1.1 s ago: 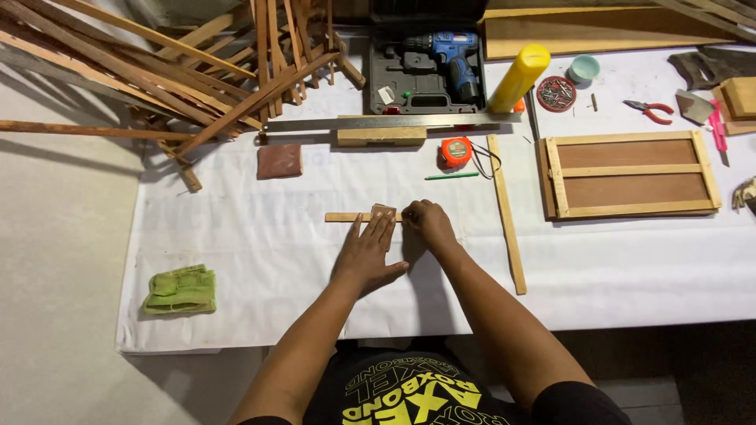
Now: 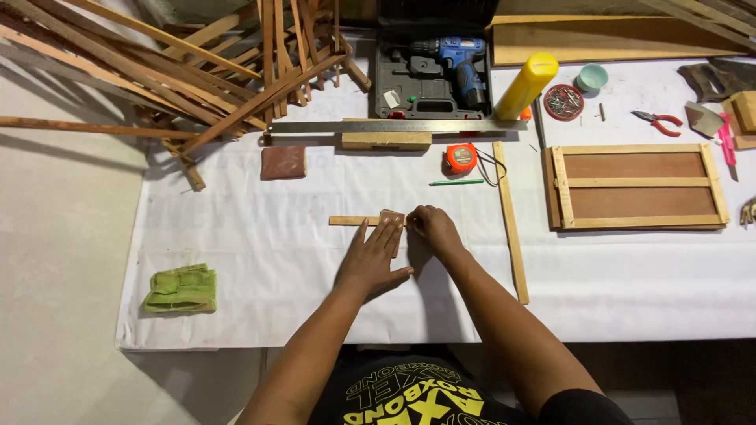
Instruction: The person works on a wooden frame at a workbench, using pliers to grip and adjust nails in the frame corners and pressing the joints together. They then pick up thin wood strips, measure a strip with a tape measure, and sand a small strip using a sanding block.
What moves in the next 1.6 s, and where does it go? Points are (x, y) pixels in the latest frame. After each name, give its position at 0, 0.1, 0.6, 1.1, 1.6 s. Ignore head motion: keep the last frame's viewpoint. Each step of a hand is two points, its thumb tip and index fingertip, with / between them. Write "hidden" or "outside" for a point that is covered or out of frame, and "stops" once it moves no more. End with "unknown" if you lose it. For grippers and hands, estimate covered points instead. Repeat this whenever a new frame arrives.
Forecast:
small wooden strip: (372, 221) (382, 221) (388, 223) (393, 228) (397, 226)
brown sanding block: (390, 231) (382, 230) (355, 229) (346, 236) (352, 228)
left hand: (413, 272)/(400, 223) (405, 269)/(391, 222) (381, 255)/(366, 219) (393, 234)/(395, 221) (358, 242)/(353, 214)
right hand: (411, 223)/(412, 218) (421, 223)/(422, 218) (415, 228)/(414, 221) (411, 226)/(409, 220) (379, 236)/(381, 232)

